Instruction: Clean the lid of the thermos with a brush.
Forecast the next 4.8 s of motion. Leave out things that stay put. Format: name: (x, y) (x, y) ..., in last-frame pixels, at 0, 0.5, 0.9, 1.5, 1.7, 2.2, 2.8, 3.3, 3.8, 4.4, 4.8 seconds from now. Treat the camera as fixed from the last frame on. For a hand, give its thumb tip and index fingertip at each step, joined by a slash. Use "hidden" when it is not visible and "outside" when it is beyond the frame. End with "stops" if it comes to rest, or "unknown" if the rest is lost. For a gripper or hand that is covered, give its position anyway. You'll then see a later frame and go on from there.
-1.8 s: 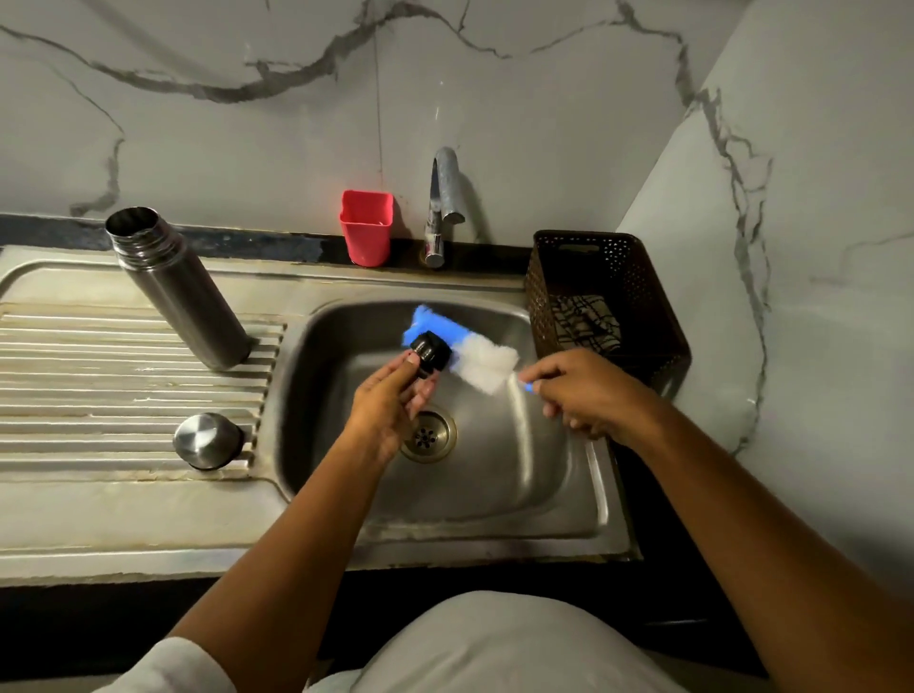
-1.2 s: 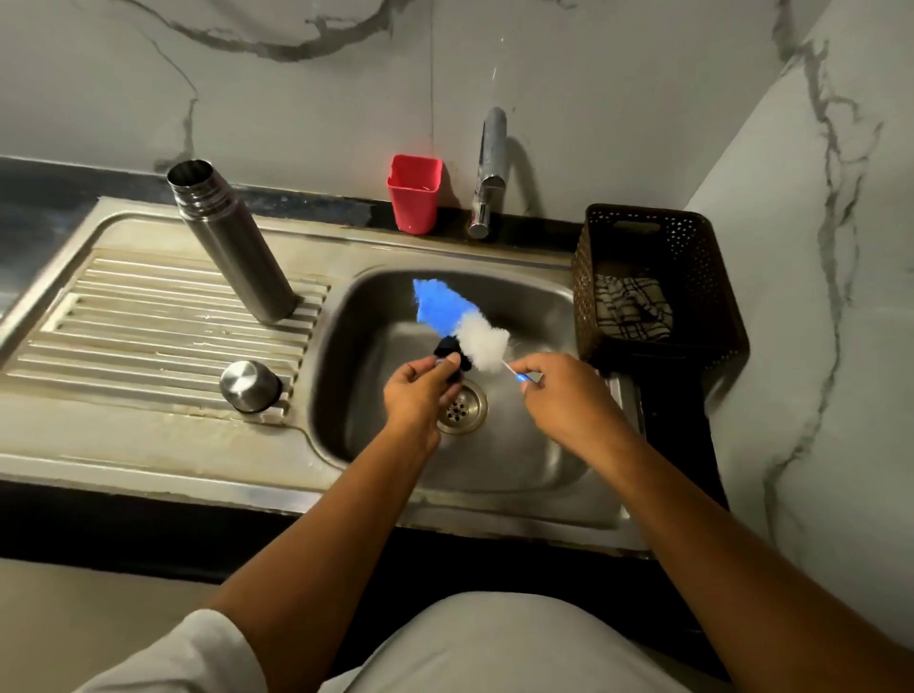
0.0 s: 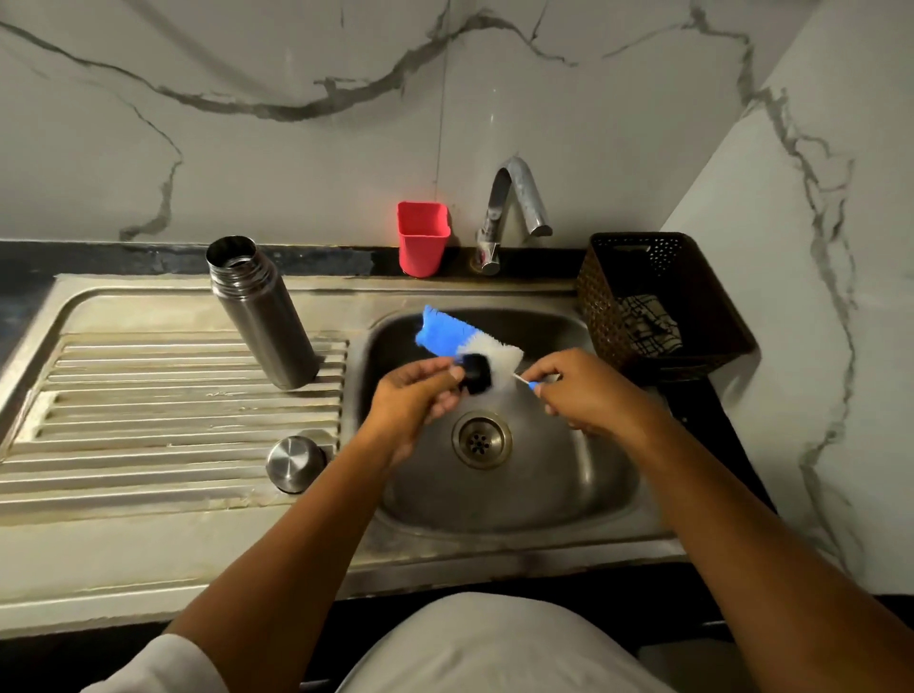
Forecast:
blue and white bottle brush: (507, 370) (496, 373) (471, 384) (462, 391) (463, 390) (488, 389) (572, 397) (573, 390) (561, 378) (557, 413) (567, 379)
black thermos stopper: (473, 373) (435, 366) (335, 391) (311, 394) stops
steel cup-shaped thermos lid: (296, 464) (296, 464) (296, 464) (296, 464) (296, 464) (382, 421) (440, 370) (464, 397) (439, 368) (443, 375) (444, 389)
left hand: (458, 377)/(456, 368) (427, 364)/(411, 359) (340, 378)/(324, 368) (329, 389)/(287, 374) (337, 417)/(274, 404) (392, 395)/(365, 403) (413, 336)/(443, 364) (468, 351)/(463, 380) (439, 329)/(437, 349) (449, 331)/(449, 343) (443, 346)/(455, 374)
right hand: (542, 386)/(521, 383) (535, 392)/(515, 384) (489, 406)/(479, 400) (480, 407)/(470, 401) (480, 405)/(470, 401) (508, 408)/(497, 402) (631, 423)/(602, 401) (621, 397)/(607, 386) (612, 392)/(619, 385) (606, 436)/(603, 435) (638, 375)/(633, 367)

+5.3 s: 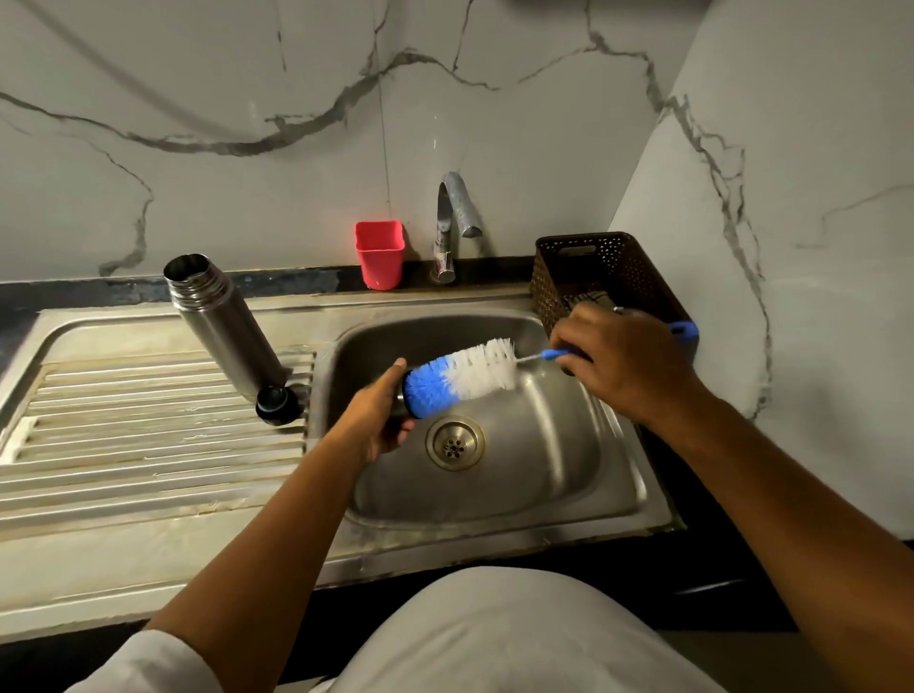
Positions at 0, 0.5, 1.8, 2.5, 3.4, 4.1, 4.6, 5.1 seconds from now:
blue and white bottle brush: (501, 363) (494, 391) (504, 410) (526, 397) (497, 392) (476, 372) (509, 373) (498, 374)
steel cup-shaped thermos lid: (401, 396) (388, 356) (402, 375) (397, 384) (443, 388) (460, 402) (400, 396) (467, 397)
left hand: (404, 359)/(414, 389) (393, 319)/(397, 331) (408, 343)/(413, 362) (391, 349)/(403, 376) (432, 374)/(443, 390) (449, 391)/(459, 418) (401, 389)/(398, 404) (457, 408)/(454, 421)
right hand: (557, 359)/(561, 349) (545, 402)/(544, 422) (546, 410)/(546, 431) (564, 403)/(558, 420) (528, 398)/(522, 409) (478, 384)/(478, 394) (535, 370)/(518, 372) (524, 375)/(512, 380)

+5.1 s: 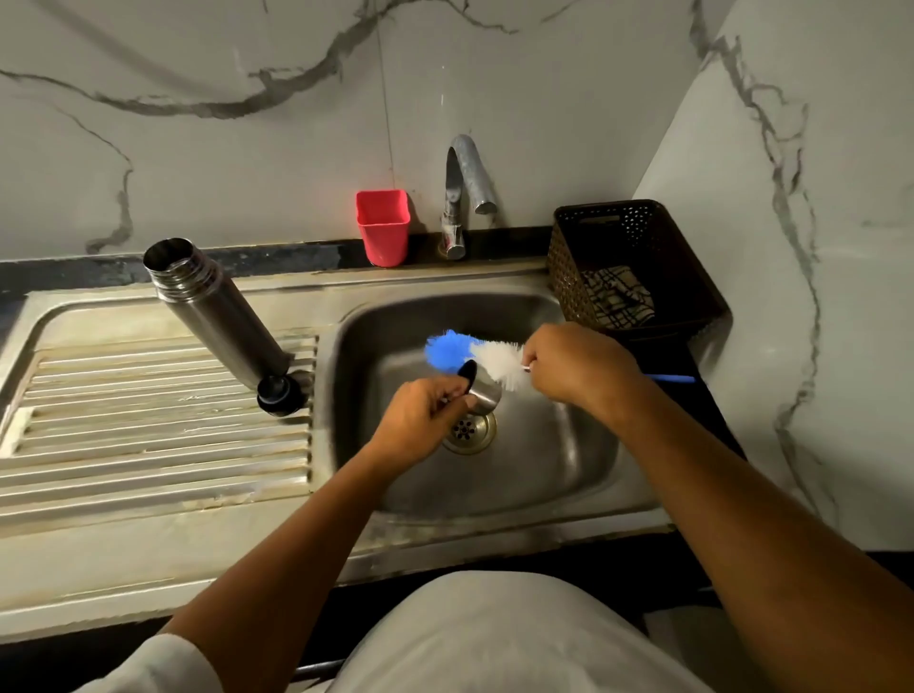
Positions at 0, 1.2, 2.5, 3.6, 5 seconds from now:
blue and white bottle brush: (514, 366) (473, 381) (457, 392) (464, 397) (466, 409)
steel cup-shaped thermos lid: (480, 387) (410, 334) (411, 380) (426, 410) (407, 382)
left hand: (469, 399)/(466, 414) (404, 349)/(411, 341) (434, 381)/(446, 387) (421, 391)/(429, 404) (396, 375)/(409, 384)
right hand: (542, 367)/(529, 371) (501, 398)/(484, 400) (476, 410)/(475, 418) (495, 413)/(487, 421) (484, 422)/(484, 434)

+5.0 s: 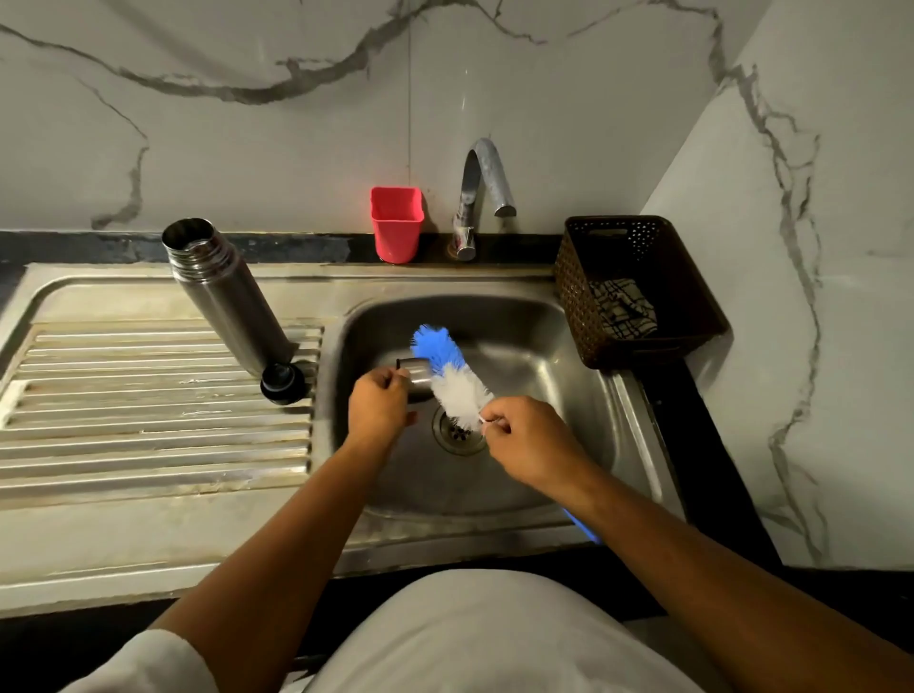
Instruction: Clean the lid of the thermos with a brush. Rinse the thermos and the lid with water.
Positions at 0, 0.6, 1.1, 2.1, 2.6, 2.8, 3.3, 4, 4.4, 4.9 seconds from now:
blue and white bottle brush: (471, 409) (461, 394) (471, 388) (450, 372) (394, 393) (395, 397) (392, 251) (397, 108) (402, 143) (408, 162)
steel cup-shaped thermos lid: (414, 379) (413, 390) (431, 393) (385, 401) (258, 426) stops
left hand: (402, 371)/(415, 381) (405, 373)/(414, 376) (417, 384)/(427, 387) (375, 396)/(384, 403) (271, 432)/(272, 437) (267, 432)/(264, 414) (353, 290)/(353, 285) (386, 223)/(363, 211) (389, 225)/(363, 211) (384, 221)/(365, 200)
right hand: (489, 423)/(488, 435) (482, 413)/(483, 428) (493, 402)/(492, 422) (461, 384)/(456, 395) (399, 407)/(395, 418) (404, 404)/(398, 408) (394, 236)/(388, 236) (390, 72)/(403, 85) (412, 111)/(417, 127) (437, 78)/(449, 87)

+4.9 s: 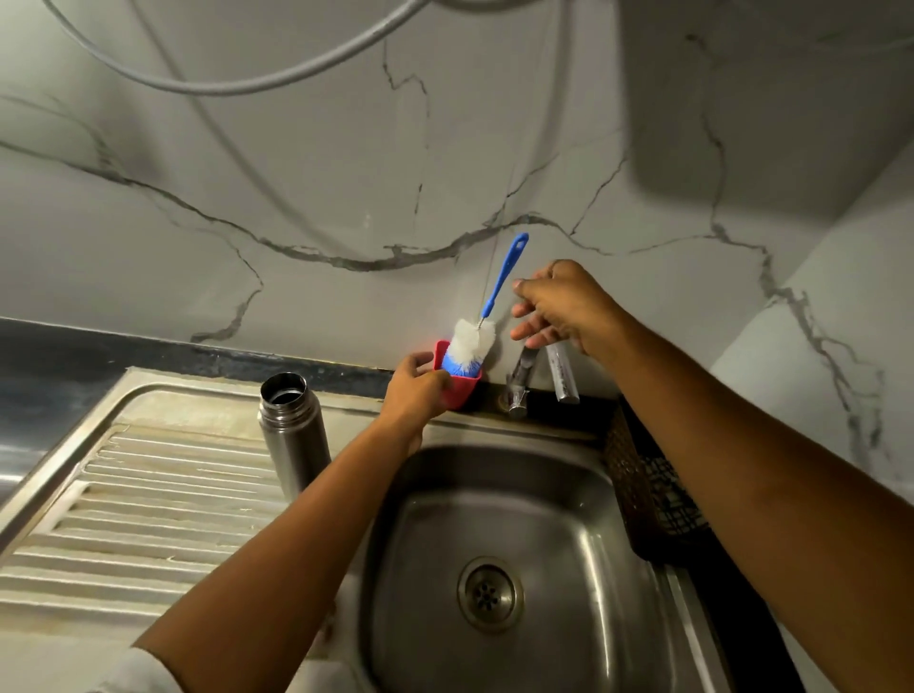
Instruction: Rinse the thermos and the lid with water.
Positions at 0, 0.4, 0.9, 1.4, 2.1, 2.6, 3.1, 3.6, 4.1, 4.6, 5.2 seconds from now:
steel thermos bottle: (296, 437) (296, 437) (298, 445) (443, 431) (530, 481) (523, 478) (514, 493) (518, 514) (516, 549) (513, 549) (514, 537)
left hand: (450, 384)/(435, 359) (394, 426)/(399, 413) (259, 426)/(254, 420) (413, 388)/(424, 401) (538, 403)/(534, 385) (508, 392)/(513, 393) (492, 412)/(495, 407) (515, 448)/(540, 451) (532, 475)/(537, 478) (521, 483)/(527, 493) (501, 469)/(523, 476)
right hand: (520, 284)/(528, 287) (454, 387)/(456, 379) (259, 465)/(300, 404) (424, 446)/(451, 396) (523, 477)/(536, 437) (515, 477)/(530, 440) (508, 492)/(521, 450) (519, 469)/(523, 453) (528, 483)/(511, 476) (531, 488)/(515, 494) (515, 490)/(516, 490)

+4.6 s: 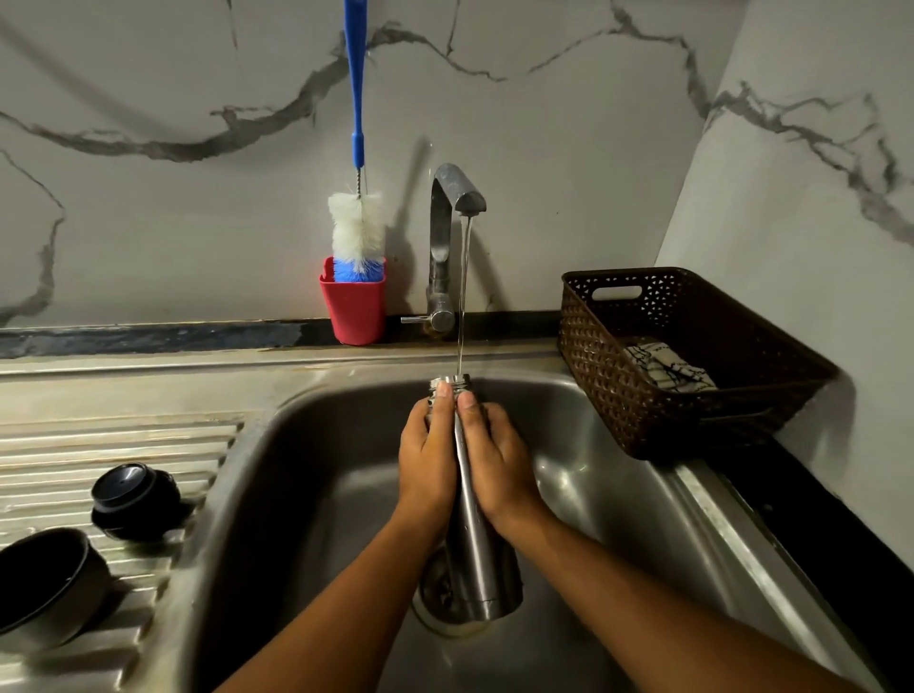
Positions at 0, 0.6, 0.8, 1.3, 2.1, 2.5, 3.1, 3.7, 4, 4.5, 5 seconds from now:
steel thermos bottle: (468, 500) (468, 491) (478, 487) (467, 454) (473, 443) (477, 424) (468, 434) (473, 430) (494, 398) (456, 420) (469, 413)
left hand: (449, 384)/(468, 410) (423, 380)/(459, 390) (450, 376)/(476, 382) (444, 347)/(458, 352) (468, 325)/(450, 323) (474, 322)/(478, 345) (456, 324)/(474, 352) (463, 331)/(489, 354) (470, 346)/(502, 379) (452, 352)/(439, 356) (427, 330)/(470, 353)
right hand: (468, 393)/(453, 418) (443, 398)/(452, 409) (468, 380)/(456, 397) (464, 372)/(443, 397) (435, 404)/(449, 382) (485, 353)/(483, 362) (448, 369)/(437, 386) (450, 352)/(437, 374) (484, 335)/(494, 353) (453, 358)/(443, 388) (454, 361)/(439, 382)

